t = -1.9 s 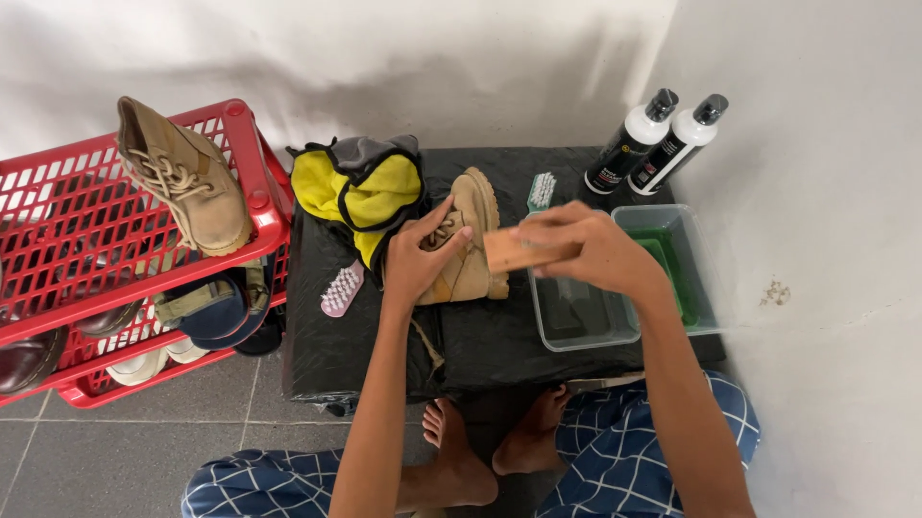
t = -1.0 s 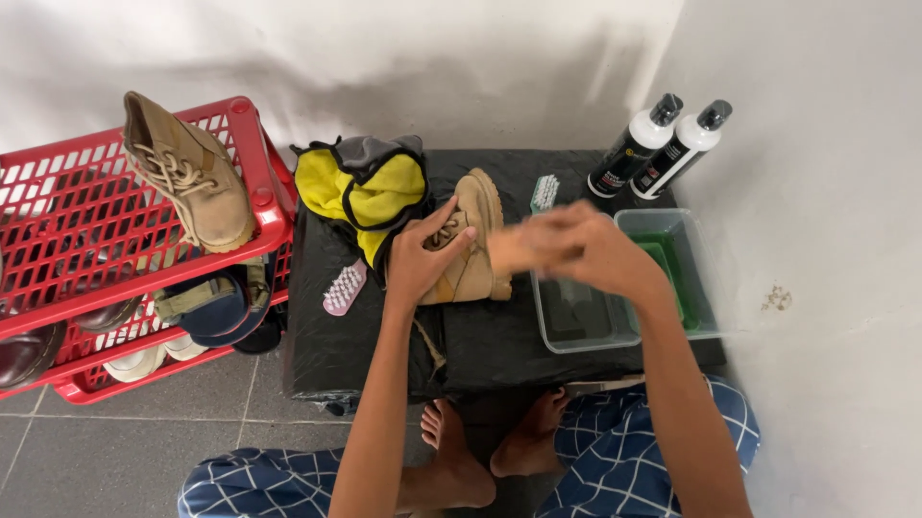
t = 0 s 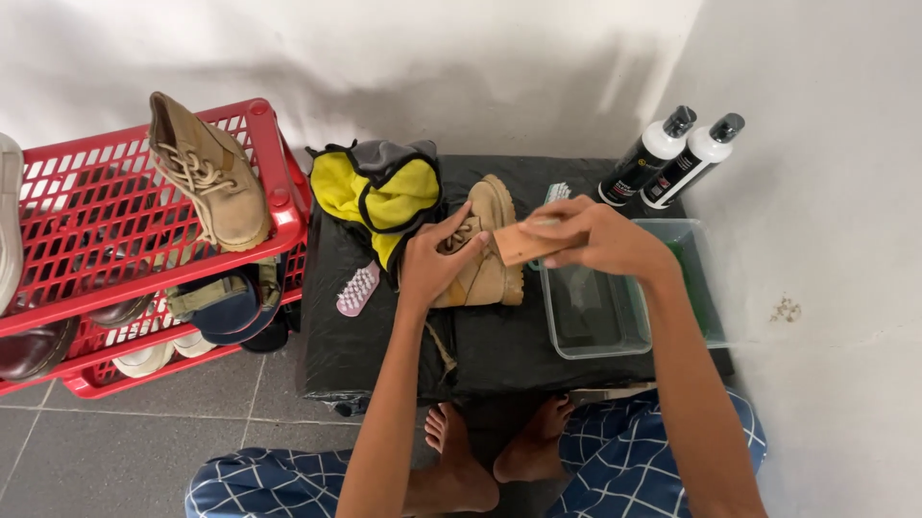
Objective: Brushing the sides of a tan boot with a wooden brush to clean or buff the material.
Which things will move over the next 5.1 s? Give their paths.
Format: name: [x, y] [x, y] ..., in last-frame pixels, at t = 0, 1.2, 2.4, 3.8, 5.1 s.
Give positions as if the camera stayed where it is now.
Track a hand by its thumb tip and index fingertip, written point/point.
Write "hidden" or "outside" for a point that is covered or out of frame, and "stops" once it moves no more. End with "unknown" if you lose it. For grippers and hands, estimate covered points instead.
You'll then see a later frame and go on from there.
wooden brush: [539, 239] [519, 167] [541, 218] [547, 244] [549, 236]
right hand: [543, 264]/[525, 233] [524, 181]/[514, 158] [543, 250]/[534, 216] [550, 273]/[535, 236] [553, 263]/[537, 236]

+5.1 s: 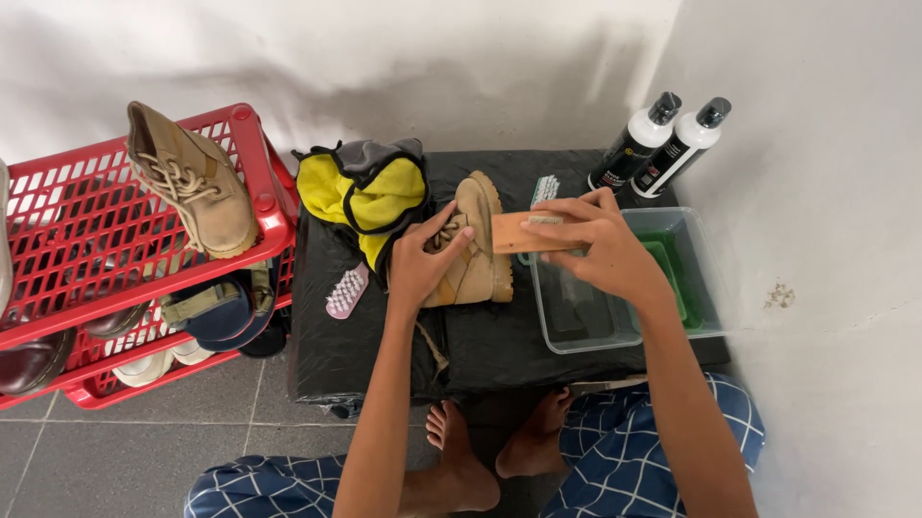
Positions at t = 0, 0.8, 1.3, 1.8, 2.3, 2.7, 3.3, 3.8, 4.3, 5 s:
wooden brush: [537, 232] [532, 246] [530, 256] [541, 262] [546, 253] [545, 257] [535, 255] [528, 268] [528, 235] [530, 233]
right hand: [543, 258]/[525, 232] [539, 272]/[520, 245] [538, 275]/[520, 251] [552, 287]/[531, 260] [558, 277]/[537, 249] [553, 281]/[532, 252] [536, 275]/[523, 245] [538, 294]/[515, 263] [535, 262]/[512, 234] [526, 241]/[518, 195]

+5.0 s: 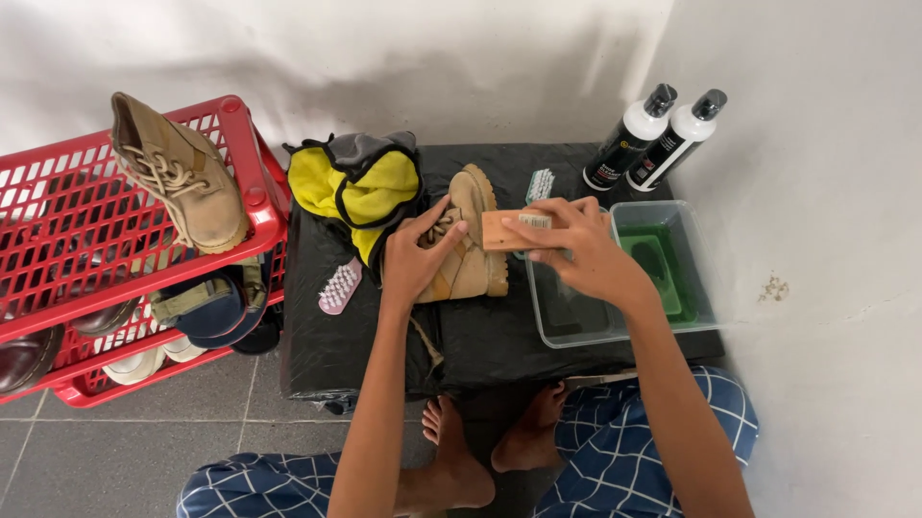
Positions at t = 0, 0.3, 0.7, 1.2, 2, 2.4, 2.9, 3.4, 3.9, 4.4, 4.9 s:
wooden brush: [524, 229] [523, 228] [525, 229] [522, 247] [526, 241] [526, 232] [521, 251] [531, 240] [524, 255] [523, 247] [506, 180]
right hand: [521, 236]/[513, 190] [526, 254]/[505, 227] [529, 256]/[508, 228] [528, 272]/[506, 247] [536, 262]/[508, 227] [527, 250]/[517, 200] [528, 277]/[508, 254] [545, 273]/[519, 244] [540, 272]/[512, 255] [539, 272]/[512, 250] [499, 207]/[504, 177]

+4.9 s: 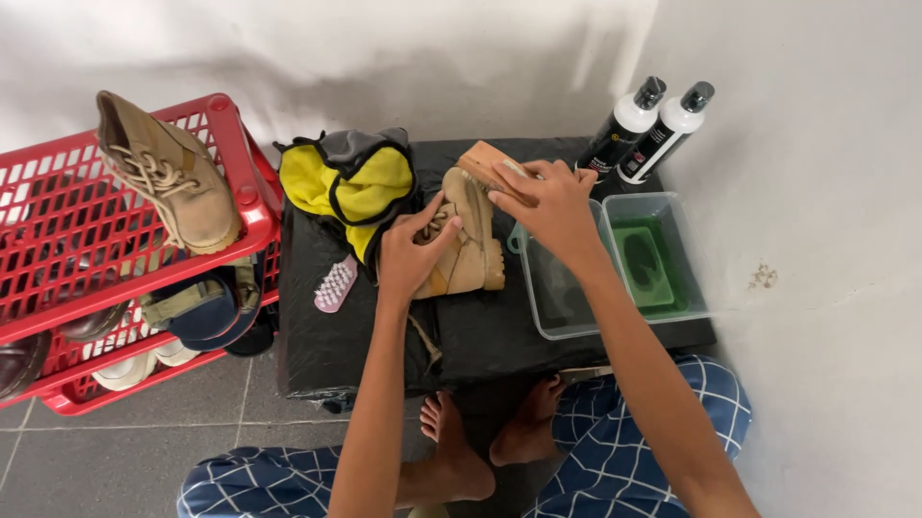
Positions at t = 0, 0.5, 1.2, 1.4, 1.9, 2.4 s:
wooden brush: [498, 174] [495, 189] [490, 202] [485, 176] [490, 208] [492, 187]
right hand: [492, 201]/[496, 171] [490, 200]/[494, 192] [480, 214]/[489, 175] [476, 186]/[483, 149] [485, 223]/[493, 181] [485, 196]/[494, 161]

